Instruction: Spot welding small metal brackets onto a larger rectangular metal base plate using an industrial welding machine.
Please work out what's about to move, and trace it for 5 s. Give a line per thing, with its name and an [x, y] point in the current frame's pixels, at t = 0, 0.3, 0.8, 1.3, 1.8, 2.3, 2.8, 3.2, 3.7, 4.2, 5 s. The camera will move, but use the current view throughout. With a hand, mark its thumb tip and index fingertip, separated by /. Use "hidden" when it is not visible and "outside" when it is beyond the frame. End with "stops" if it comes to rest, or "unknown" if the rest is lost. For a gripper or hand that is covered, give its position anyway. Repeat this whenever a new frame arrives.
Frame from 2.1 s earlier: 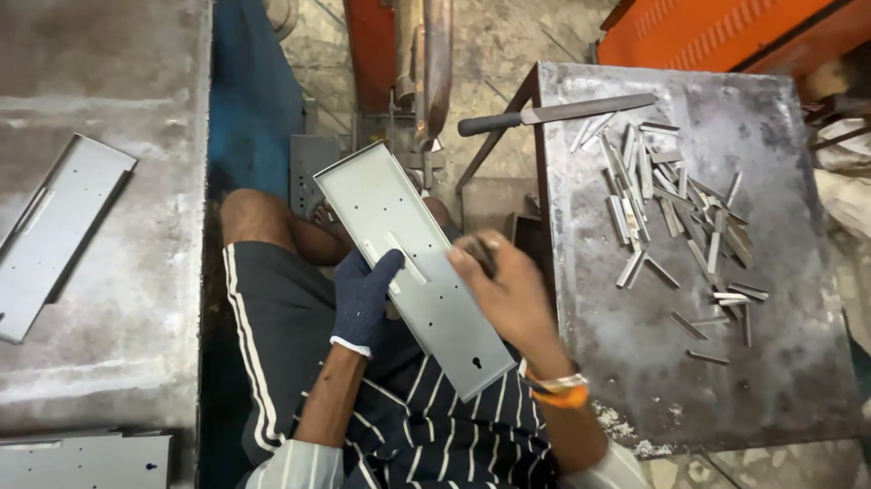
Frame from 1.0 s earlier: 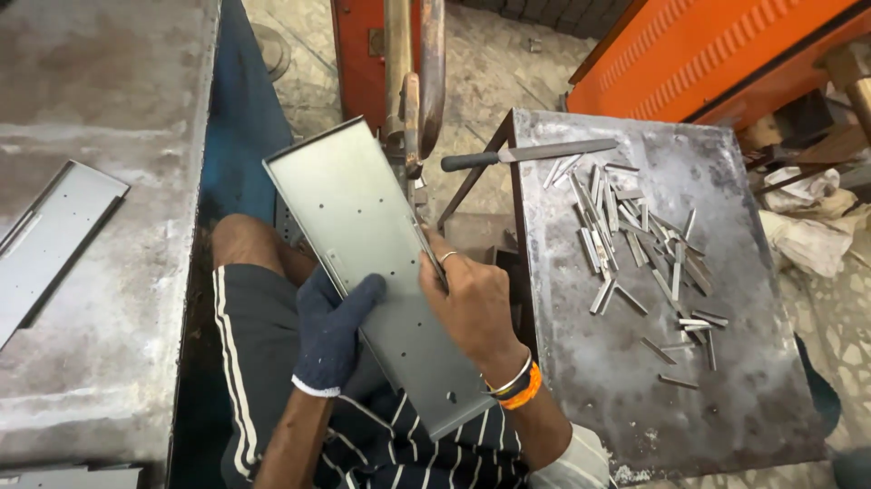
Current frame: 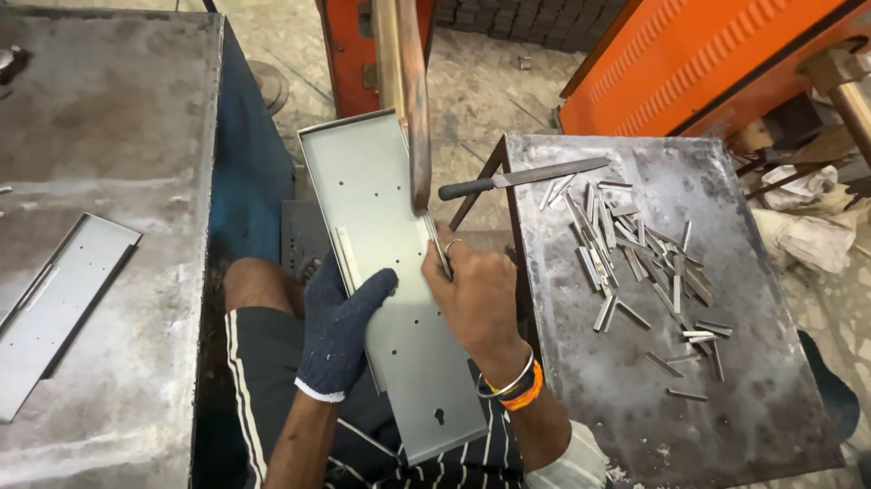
rectangular metal base plate: [391, 283] [398, 261] [379, 216] [390, 218] [390, 234] [237, 346] outside outside stops
rectangular metal base plate: [57, 310] [57, 310] [57, 310] [57, 310] [57, 310] [57, 310] [57, 310] [57, 310] [65, 321] [174, 355] [319, 330]
flat metal spacer strip: [440, 251] [448, 235] [437, 223] [439, 228] [437, 267] [243, 340] [236, 410] [241, 409] [235, 381] [237, 376] [437, 275]
small metal bracket: [425, 231] [434, 216] [409, 168] [413, 190] [416, 212] [210, 329] outside outside hidden hidden hidden
left hand: [390, 279]/[383, 253] [395, 256]/[386, 228] [372, 202]/[366, 177] [376, 206]/[370, 180] [365, 244]/[360, 216] [192, 369]/[167, 360] outside [68, 445]/[14, 447] [185, 323]/[107, 320] [204, 331]/[193, 334] [291, 283]/[307, 271]
right hand: [429, 249]/[441, 252] [434, 242]/[447, 215] [433, 236]/[439, 218] [434, 241]/[445, 240] [418, 275]/[430, 258] [255, 355]/[286, 354] [239, 415]/[241, 416] [248, 410]/[247, 409] [243, 381]/[244, 385] [241, 376]/[238, 376] [429, 274]/[436, 286]

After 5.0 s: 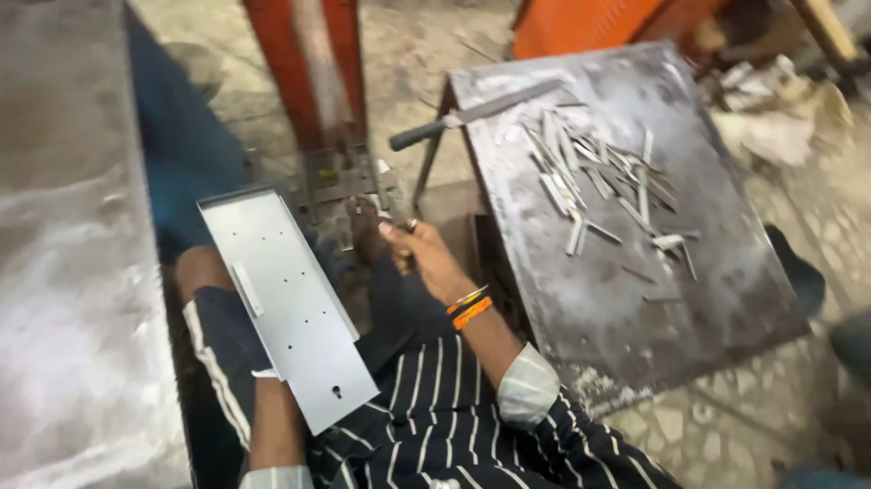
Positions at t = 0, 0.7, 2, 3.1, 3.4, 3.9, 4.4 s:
rectangular metal base plate: [286, 307] [366, 283] [370, 274] [355, 278] [346, 265] [352, 248] [355, 241]
flat metal spacer strip: [395, 231] hidden [398, 252] [390, 247] [399, 237] [393, 205] [398, 196]
small metal bracket: [554, 194] [553, 192] [364, 260] [360, 235] [357, 218] [354, 182] [363, 176]
left hand: [243, 264]/[259, 249] [334, 256]/[345, 250] [356, 269]/[357, 257] [350, 277]/[351, 266] [365, 276]/[351, 256] [346, 240]/[340, 217] [349, 225]/[342, 201]
right hand: [386, 231]/[396, 242] [553, 208]/[568, 205] [380, 270]/[394, 247] [386, 254]/[390, 234] [392, 242]/[390, 214] [385, 212]/[395, 204] [388, 200]/[390, 182]

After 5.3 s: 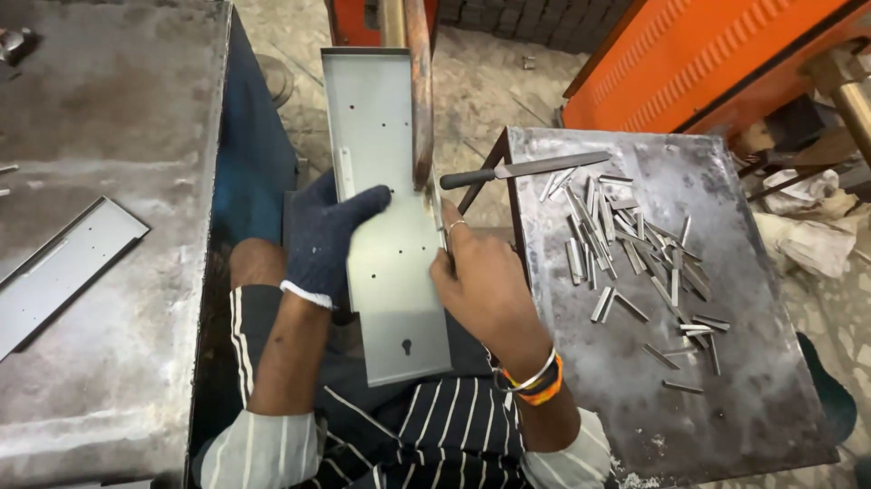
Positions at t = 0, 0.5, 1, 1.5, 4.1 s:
rectangular metal base plate: [386, 217] [379, 199] [384, 244] [302, 295] outside
rectangular metal base plate: [61, 276] [61, 276] [61, 276] [61, 276] [70, 316]
flat metal spacer strip: [441, 224] [438, 221] [435, 243] [354, 246] hidden
small metal bracket: [427, 183] [417, 151] [380, 195] [343, 237] hidden
left hand: [385, 194]/[382, 172] [375, 179]/[375, 160] [379, 222]/[378, 210] [302, 281]/[297, 258] [143, 320]/[73, 287]
right hand: [441, 252]/[447, 201] [434, 239]/[440, 187] [434, 279]/[446, 251] [339, 268]/[374, 274] [596, 351]/[548, 376]

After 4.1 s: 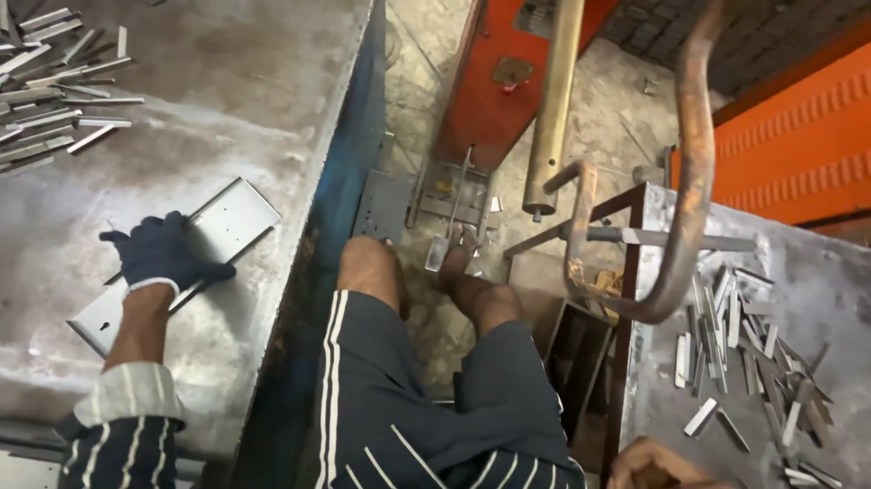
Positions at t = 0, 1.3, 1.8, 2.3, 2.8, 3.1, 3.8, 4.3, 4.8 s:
rectangular metal base plate: [180, 266] [466, 317] [490, 341] [554, 383] [596, 385] [619, 396] [645, 397] [601, 406] [636, 421]
flat metal spacer strip: hidden hidden hidden hidden [704, 440] [684, 427] [619, 388] [590, 377] [670, 408]
small metal bracket: [732, 429] [732, 429] [732, 429] [732, 429] [732, 429] [711, 402] hidden hidden [691, 397]
left hand: [231, 273]/[179, 225] [448, 257]/[452, 240] [467, 279]/[467, 261] [531, 319]/[531, 301] [563, 334]/[563, 311] [578, 336]/[579, 327] [595, 366]/[598, 355] [558, 363]/[559, 347] [603, 378]/[601, 359]

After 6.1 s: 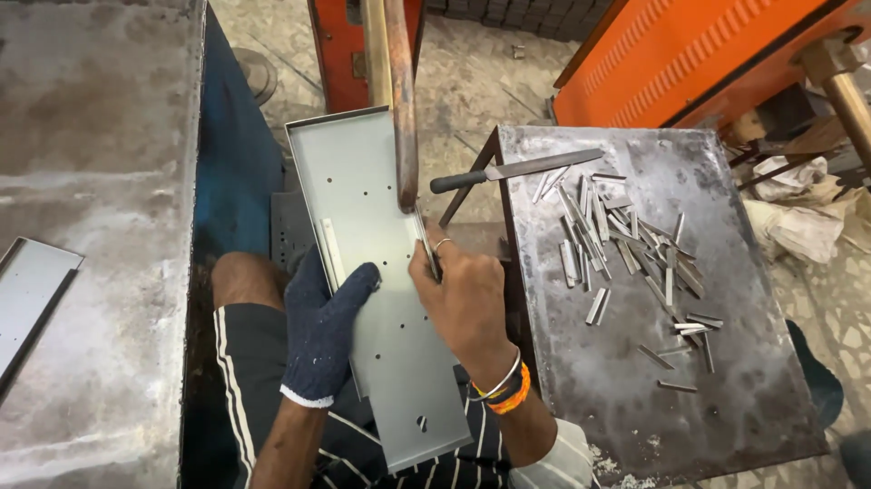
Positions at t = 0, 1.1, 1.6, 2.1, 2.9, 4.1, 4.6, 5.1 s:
rectangular metal base plate: [380, 285] [364, 220] [373, 232] [359, 281] outside outside stops
rectangular metal base plate: [27, 310] [27, 310] [27, 310] [27, 310] [27, 310] [27, 310] [110, 355] [139, 349]
rectangular metal base plate: hidden hidden hidden hidden hidden outside [56, 362] [114, 343]
flat metal spacer strip: [427, 247] [425, 235] [431, 242] [348, 328] [248, 431] [250, 377] [249, 377] [256, 373]
left hand: [370, 274]/[364, 255] [356, 197]/[347, 171] [365, 211]/[356, 184] [350, 258]/[342, 227] outside [68, 352]/outside [128, 332]/[119, 322] [194, 326]/[67, 303]
right hand: [416, 248]/[420, 225] [420, 245]/[426, 231] [425, 258]/[428, 209] [400, 290]/[422, 267] [254, 432]/[257, 427] [245, 380]/[251, 371] [244, 379]/[250, 372] [254, 376]/[256, 370]

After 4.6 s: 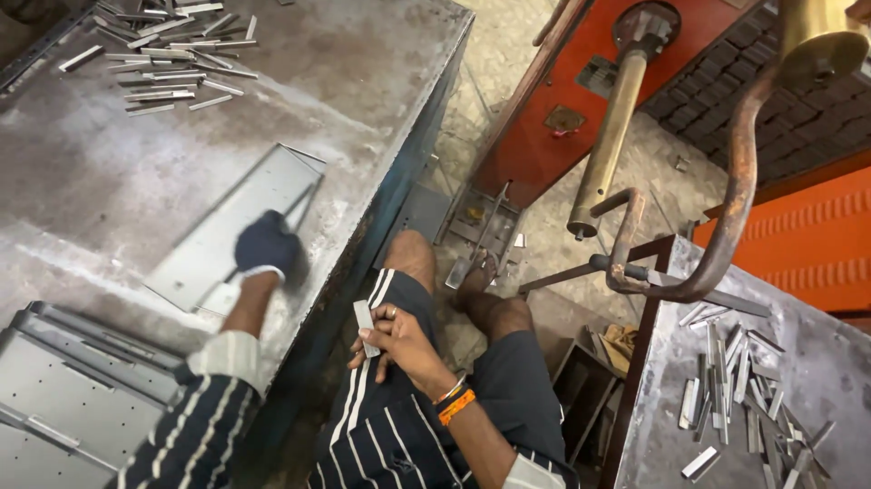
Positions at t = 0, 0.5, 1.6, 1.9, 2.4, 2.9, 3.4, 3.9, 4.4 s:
rectangular metal base plate: [265, 244] [291, 252] [314, 237] stops
rectangular metal base plate: [231, 228] [279, 238] [461, 295] [510, 343] [531, 357] [552, 361] [535, 338] [532, 347] [536, 350]
flat metal spacer strip: [366, 327] [373, 328] [545, 328] [588, 327] [692, 382] [721, 391] [549, 344] [538, 341] [580, 340]
small metal bracket: hidden hidden hidden hidden [690, 367] [707, 384] [538, 321] [532, 330] [577, 320]
left hand: [287, 234]/[283, 222] [336, 257]/[268, 189] [467, 270]/[458, 252] [519, 306]/[518, 297] [534, 311]/[534, 315] [546, 326]/[547, 327] [525, 329]/[526, 322] [513, 337]/[512, 324] [519, 332]/[519, 324]
right hand: [364, 328]/[367, 323] [373, 330]/[372, 324] [506, 285]/[496, 282] [586, 313]/[585, 315] [684, 378]/[703, 385] [705, 380]/[713, 394] [545, 346]/[554, 338] [540, 357]/[545, 340] [575, 346]/[591, 337]

